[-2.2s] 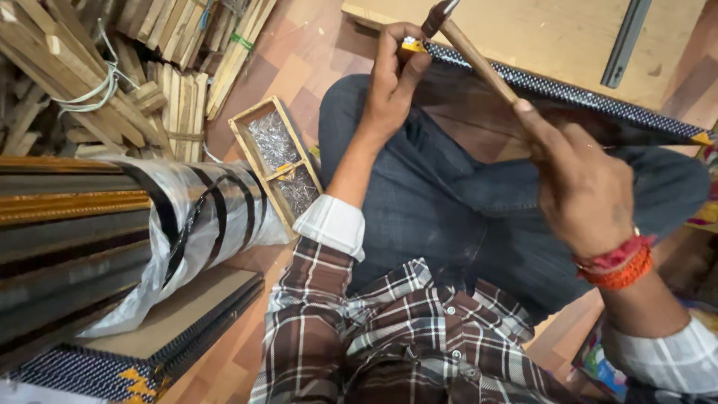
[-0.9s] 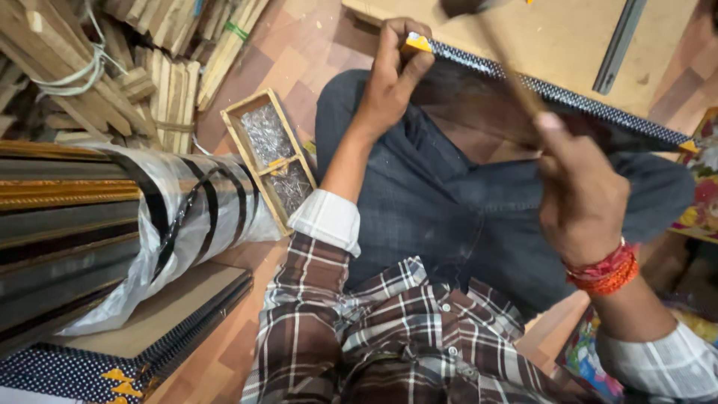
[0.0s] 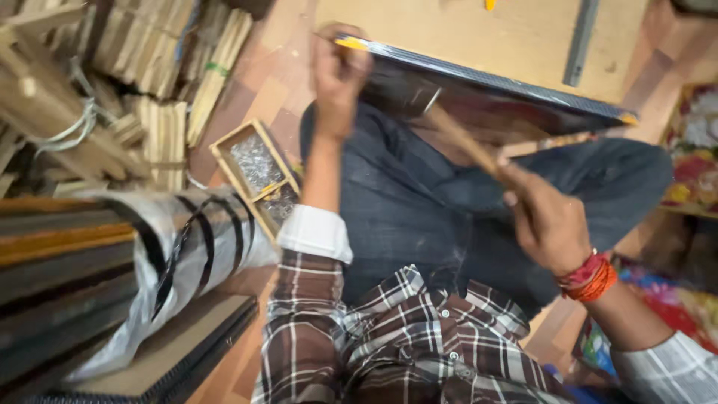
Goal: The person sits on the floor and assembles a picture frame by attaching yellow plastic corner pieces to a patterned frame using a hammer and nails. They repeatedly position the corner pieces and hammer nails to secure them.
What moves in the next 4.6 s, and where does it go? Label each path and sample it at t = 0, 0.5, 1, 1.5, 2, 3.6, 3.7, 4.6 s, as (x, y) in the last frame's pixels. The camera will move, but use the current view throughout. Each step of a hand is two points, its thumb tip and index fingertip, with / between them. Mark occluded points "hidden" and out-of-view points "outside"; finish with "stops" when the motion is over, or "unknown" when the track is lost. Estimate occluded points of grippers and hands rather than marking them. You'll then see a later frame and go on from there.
wooden-handled hammer: (477, 154) (475, 250) stops
dotted frame with white and pink picture: (488, 92) (388, 90) (389, 79) (661, 90) hidden outside outside outside
left hand: (358, 53)/(349, 37) (269, 7)/outside (495, 116)/(496, 87) (604, 54)/outside (388, 64)/(378, 41) (387, 101)/(385, 92) (390, 100)/(386, 93) (393, 102)/(385, 99)
right hand: (507, 194)/(502, 164) (543, 91)/(548, 86) (504, 26)/(499, 14) outside unknown

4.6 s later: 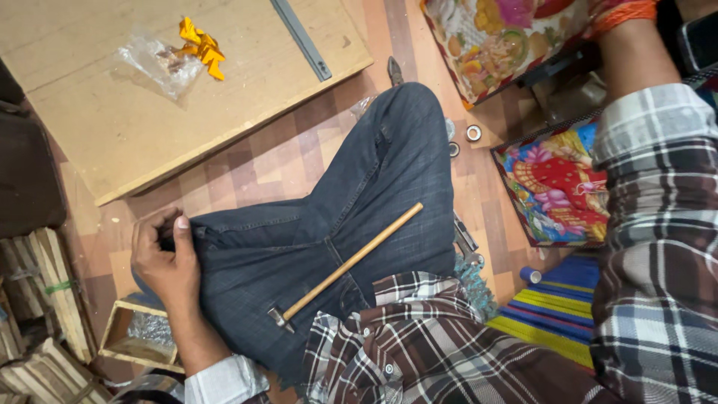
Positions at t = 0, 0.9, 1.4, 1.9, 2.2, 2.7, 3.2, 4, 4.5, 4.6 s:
dotted frame with white and pink picture: (516, 36) (483, 39) (458, 41) stops
dotted frame with blue and red deity picture: (561, 189) (561, 189) (637, 184) (562, 204) (323, 270) (85, 232) (88, 211) (70, 236) (61, 249) (62, 248)
yellow plastic corner piece: hidden hidden hidden hidden hidden (198, 73) (225, 70) (208, 129) (199, 140) (199, 141)
left hand: (180, 215)/(175, 216) (183, 221)/(178, 220) (188, 219)/(183, 218) (180, 204)/(172, 195) (213, 177)/(116, 162) (100, 234)/(50, 230) (152, 196)/(114, 179) (204, 143)/(188, 127) (192, 154)/(181, 134) (192, 154)/(180, 134)
right hand: (549, 21)/(554, 10) (497, 75)/(501, 48) (672, 131)/outside unknown

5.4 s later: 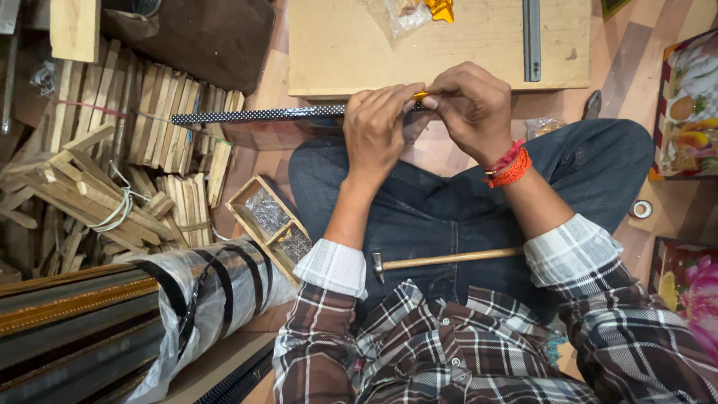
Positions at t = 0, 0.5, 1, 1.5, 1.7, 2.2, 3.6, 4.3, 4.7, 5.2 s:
wooden-handled hammer: (455, 258) (455, 258) (455, 258) (455, 258) (455, 258) (455, 258) (474, 170) (503, 142) (539, 149) (482, 137)
dotted frame with blue and red deity picture: (301, 123) (304, 124) (311, 114) (311, 113) (311, 114) (310, 120) stops
yellow plastic corner piece: (421, 97) (442, 95) (426, 89) (425, 89) (425, 90) (428, 97) (435, 101) (433, 103) (428, 99) (428, 98)
left hand: (408, 105)/(419, 83) (407, 106)/(417, 73) (258, 186)/(253, 180) (267, 205)/(263, 203) (261, 196)/(256, 196) (414, 103)/(417, 96) (428, 103)/(426, 96) (425, 108)/(412, 70) stops
right hand: (428, 97)/(434, 90) (445, 99)/(452, 90) (439, 94)/(441, 90) (438, 95)/(439, 90) (437, 95)/(440, 89) (441, 105)/(438, 99) (495, 225)/(494, 195) (546, 208)/(537, 175) (540, 198)/(539, 170) (530, 205)/(517, 171)

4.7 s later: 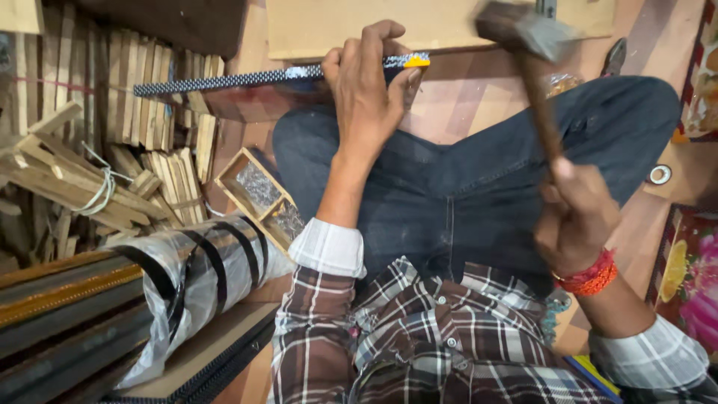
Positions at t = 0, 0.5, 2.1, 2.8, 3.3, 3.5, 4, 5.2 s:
wooden-handled hammer: (542, 118) (480, 104) (576, 73) hidden hidden hidden (323, 21) (428, 82)
dotted frame with blue and red deity picture: (280, 90) (282, 90) (392, 52) (346, 97) (336, 97) (366, 87) (423, 86) (433, 93)
yellow plastic corner piece: (416, 62) (416, 60) hidden hidden hidden (291, 47) (294, 59) (295, 74)
left hand: (413, 70)/(397, 27) (415, 69)/(397, 32) (354, 35)/(313, 20) (295, 79)/(301, 77) (274, 179)/(270, 170) (261, 175)/(256, 175) (285, 74)/(282, 63) (299, 71)/(296, 62)
right hand: (540, 173)/(539, 144) (530, 180)/(515, 144) (534, 161)/(554, 112) (328, 77)/(333, 59) (336, 59)/(335, 46) (335, 54)/(331, 45) (318, 67)/(321, 55) (507, 168)/(475, 126)

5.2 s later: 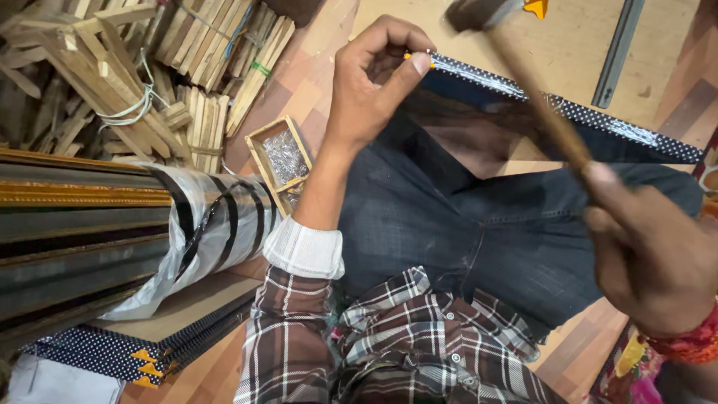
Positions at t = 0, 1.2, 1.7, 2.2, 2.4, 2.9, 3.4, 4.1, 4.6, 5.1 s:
wooden-handled hammer: (544, 110) (532, 100) (515, 109) (479, 259) stops
dotted frame with blue and red deity picture: (550, 121) (543, 117) (545, 116) (397, 56) (416, 60) (421, 34) stops
yellow plastic corner piece: (417, 59) (421, 56) (421, 55) (333, 4) outside outside outside outside outside outside
yellow plastic corner piece: hidden hidden hidden hidden hidden hidden (638, 26) (638, 26) (603, 28) hidden
yellow plastic corner piece: hidden hidden hidden hidden hidden (553, 16) (590, 47) (570, 55) hidden hidden
left hand: (425, 58)/(423, 49) (437, 75)/(425, 43) (435, 73)/(421, 43) outside (392, 6)/outside (542, 108)/(554, 62) (544, 115)/(555, 66) (557, 74)/(560, 50) (555, 75)/(561, 52) (554, 68)/(596, 18)
right hand: (592, 211)/(589, 162) (582, 199)/(574, 147) (577, 206)/(568, 162) (526, 231)/(531, 217) (553, 80)/(555, 52) (547, 29)/(552, 22) (601, 47)/(607, 16) (585, 42)/(591, 23) (523, 60)/(529, 52) (593, 60)/(603, 39)

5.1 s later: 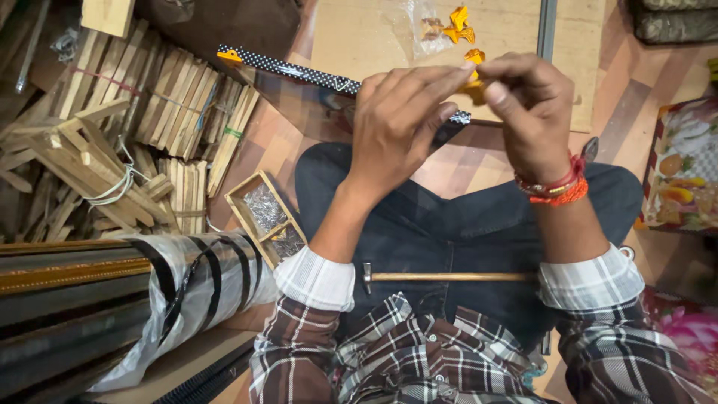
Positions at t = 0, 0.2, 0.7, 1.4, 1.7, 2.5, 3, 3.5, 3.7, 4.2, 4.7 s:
wooden-handled hammer: (452, 276) (452, 276) (452, 276) (452, 276) (452, 276) (452, 276) (452, 276) (452, 276) (452, 276) (452, 276) (473, 276)
yellow plastic corner piece: (229, 55) (225, 60) (223, 59) (226, 53) (226, 52) (227, 48) (234, 29) (234, 34) (231, 42) (234, 54) (247, 52)
yellow plastic corner piece: hidden hidden hidden hidden hidden hidden hidden hidden hidden (586, 100) (549, 102)
left hand: (450, 107)/(465, 68) (443, 101)/(452, 67) (438, 100)/(453, 64) (434, 109)/(451, 83) (432, 109)/(455, 84) (400, 101)/(407, 66) (274, 213)/(275, 203) (263, 192)/(259, 187) (295, 150)/(294, 139) (451, 118)/(450, 108) (448, 119)/(449, 111)
right hand: (491, 93)/(494, 75) (468, 87)/(477, 76) (455, 94)/(468, 86) (453, 106)/(469, 98) (455, 108)/(471, 103) (464, 117)/(477, 112) (464, 102)/(476, 102) (463, 110)/(470, 103) (460, 117)/(472, 112) (452, 125)/(465, 124) (479, 288)/(447, 260)

